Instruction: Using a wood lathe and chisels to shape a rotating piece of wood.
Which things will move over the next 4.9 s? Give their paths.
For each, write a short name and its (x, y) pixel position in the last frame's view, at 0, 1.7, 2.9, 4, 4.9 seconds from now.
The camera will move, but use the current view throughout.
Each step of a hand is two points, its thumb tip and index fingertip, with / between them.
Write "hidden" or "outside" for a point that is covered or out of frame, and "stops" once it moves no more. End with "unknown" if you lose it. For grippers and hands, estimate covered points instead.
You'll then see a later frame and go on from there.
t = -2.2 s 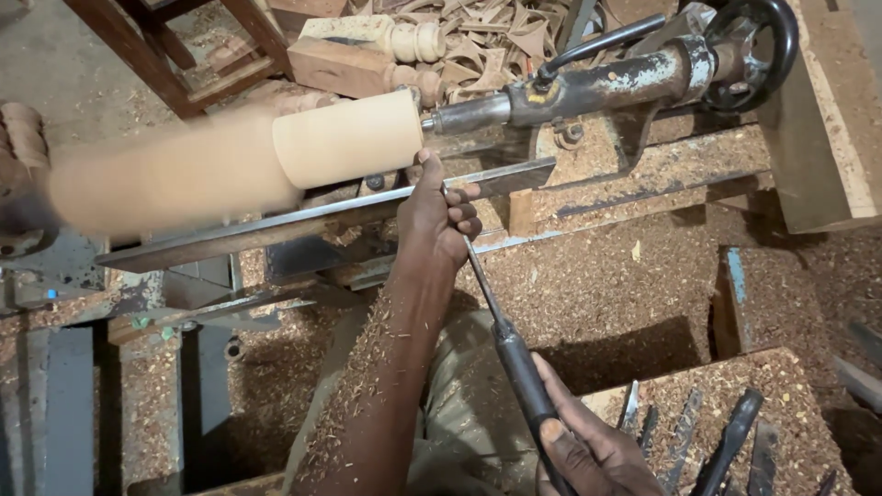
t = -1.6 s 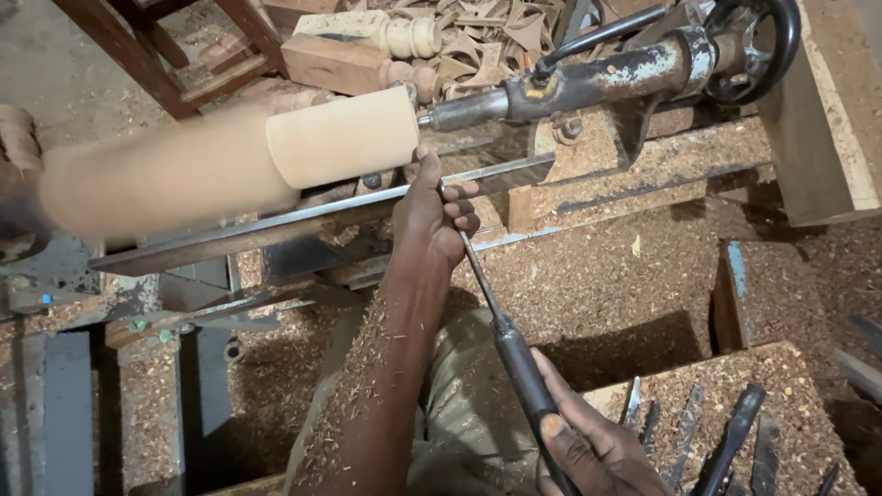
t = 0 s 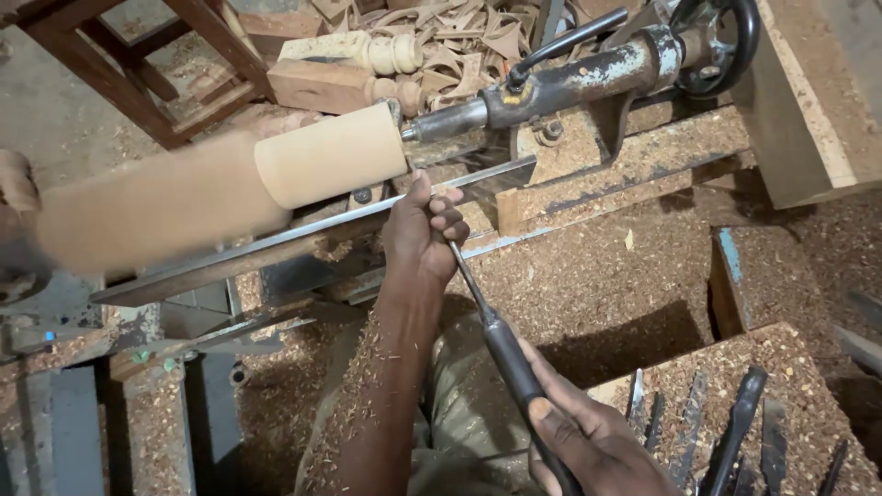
round-handled narrow gouge: (502, 340) outside outside stops
left hand: (416, 172)/(448, 191) (494, 201)/(504, 180) outside outside outside/(386, 487)
right hand: (533, 407)/(521, 357) outside outside (618, 380)/(621, 375) (689, 481)/(698, 474)

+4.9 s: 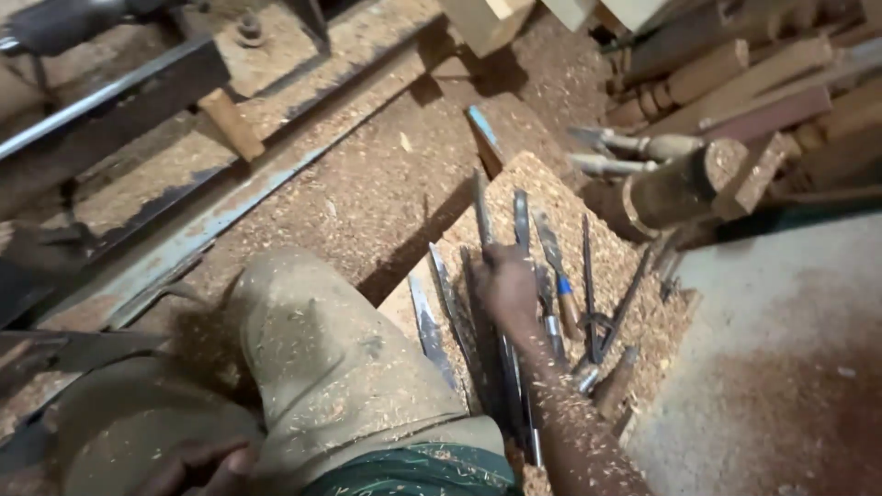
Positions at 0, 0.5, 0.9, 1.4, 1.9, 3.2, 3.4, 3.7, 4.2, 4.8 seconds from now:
wide flat chisel with short handle: (546, 306) (536, 284) (409, 219) outside outside outside outside outside outside outside
left hand: (236, 453)/(228, 448) (276, 427)/(270, 415) (196, 339)/(214, 339) outside outside outside outside outside outside outside
right hand: (481, 267)/(486, 259) (540, 304)/(554, 303) (430, 250)/(414, 225) outside outside outside outside outside outside outside

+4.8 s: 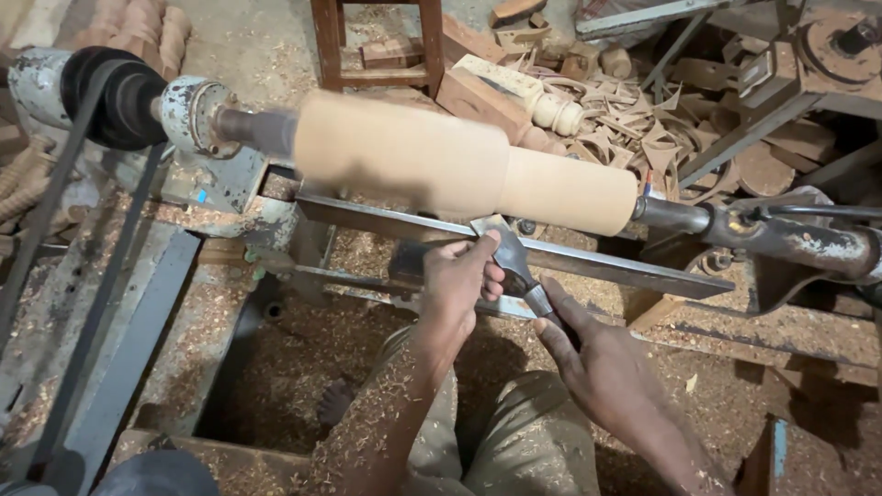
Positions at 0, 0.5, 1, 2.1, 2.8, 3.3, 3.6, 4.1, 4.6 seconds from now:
wide flat chisel with short handle: (526, 282) (548, 263) (546, 248) outside hidden hidden hidden hidden hidden
long flat pointed steel chisel: hidden hidden hidden outside outside (633, 461) (614, 423) (605, 404) (601, 404)
left hand: (494, 233)/(496, 258) (498, 234)/(505, 261) (492, 238)/(504, 261) outside outside (653, 381)/(649, 391) (595, 269)/(623, 294) (590, 235)/(616, 282) (596, 236)/(617, 287)
right hand: (538, 325)/(550, 279) (576, 304)/(562, 257) (577, 270)/(558, 233) outside outside outside/(654, 468) (622, 486)/(636, 430) (614, 471)/(633, 416) (610, 476)/(632, 420)

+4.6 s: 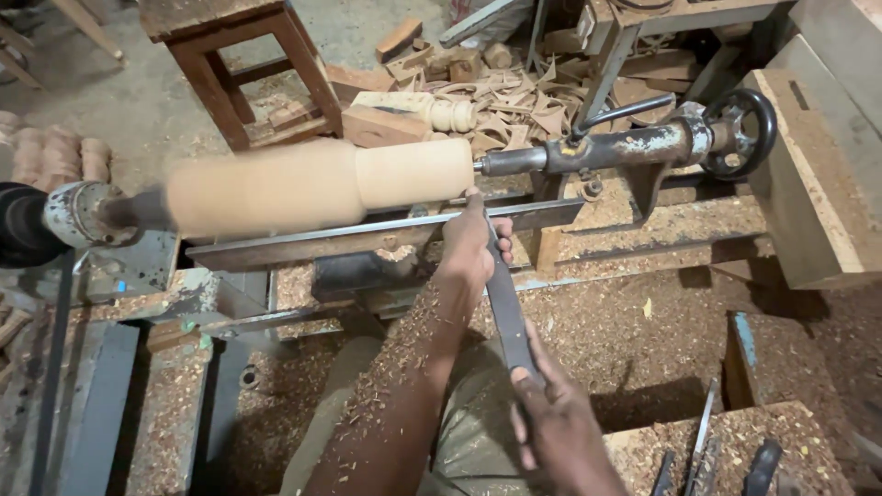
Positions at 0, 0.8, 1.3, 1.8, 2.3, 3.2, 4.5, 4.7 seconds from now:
long flat pointed steel chisel: (510, 320) (514, 312) (520, 313) (539, 308) (522, 310) stops
left hand: (470, 185)/(505, 222) (466, 183)/(502, 216) (466, 185)/(497, 212) (464, 189)/(492, 211) (464, 186)/(488, 208) (465, 188)/(507, 219) (466, 186)/(493, 205) (468, 186)/(492, 205)
right hand: (518, 370)/(534, 321) (523, 361)/(535, 316) (535, 362)/(544, 316) (556, 354)/(557, 308) (537, 358)/(547, 311) (545, 357)/(553, 309) (543, 351)/(552, 308) (536, 355)/(546, 309)

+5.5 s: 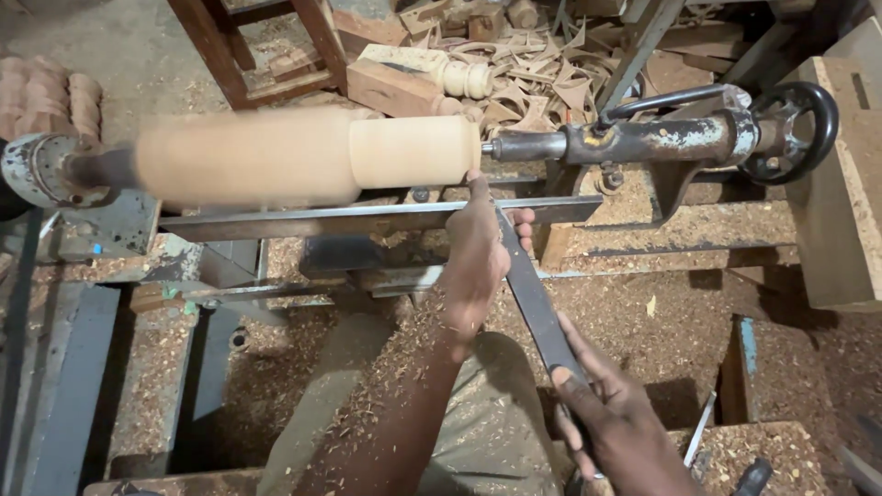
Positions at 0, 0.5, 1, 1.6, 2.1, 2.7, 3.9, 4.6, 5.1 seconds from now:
long flat pointed steel chisel: (539, 314) (548, 314) (531, 314) (536, 317) (511, 320) (518, 321) (471, 338) (504, 332) (495, 334)
left hand: (471, 174)/(507, 199) (473, 175)/(504, 198) (469, 173)/(495, 190) (468, 181)/(494, 199) (463, 183)/(488, 213) (472, 178)/(516, 220) (452, 182)/(486, 226) (439, 187)/(479, 222) (439, 184)/(471, 210)
right hand: (559, 375)/(565, 324) (566, 371)/(568, 324) (548, 379)/(554, 325) (563, 381)/(567, 333) (535, 388)/(549, 340) (529, 397)/(542, 342) (460, 406)/(490, 349) (508, 391)/(518, 334) (497, 396)/(510, 339)

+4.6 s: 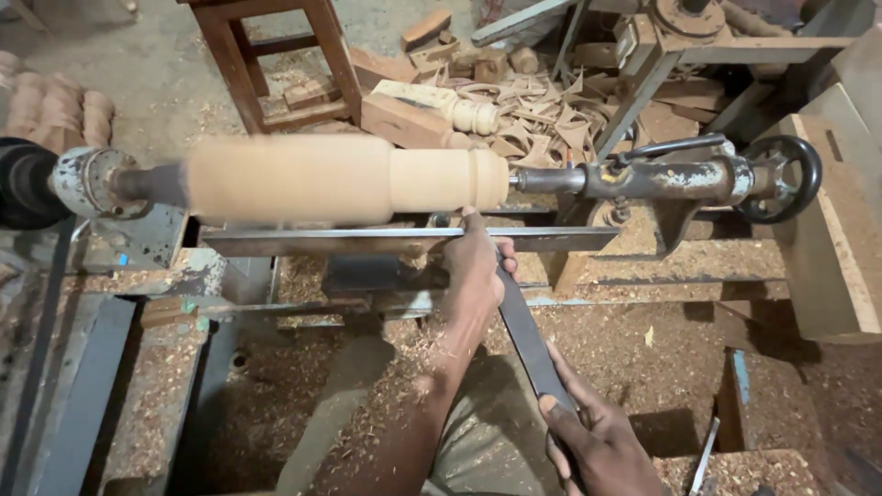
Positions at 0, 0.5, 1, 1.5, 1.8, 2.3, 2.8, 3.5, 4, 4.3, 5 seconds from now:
long flat pointed steel chisel: (529, 344) (521, 346) (469, 351) (509, 341) (512, 338) (472, 344) (503, 333) (493, 339) (533, 340) (569, 337) (515, 330)
left hand: (466, 205)/(503, 240) (467, 202)/(495, 228) (478, 201)/(500, 240) (466, 198)/(499, 238) (463, 198)/(490, 227) (475, 199)/(488, 216) (464, 196)/(496, 234) (464, 198)/(487, 222) (498, 198)/(530, 234) (482, 204)/(527, 235) (468, 197)/(493, 218)
right hand: (538, 399)/(543, 346) (528, 404)/(536, 351) (453, 409)/(485, 354) (510, 407)/(525, 349) (513, 398)/(526, 346) (450, 403)/(492, 339) (501, 394)/(518, 338) (491, 408)/(512, 346) (537, 405)/(555, 349) (592, 396)/(586, 343) (520, 398)/(530, 341)

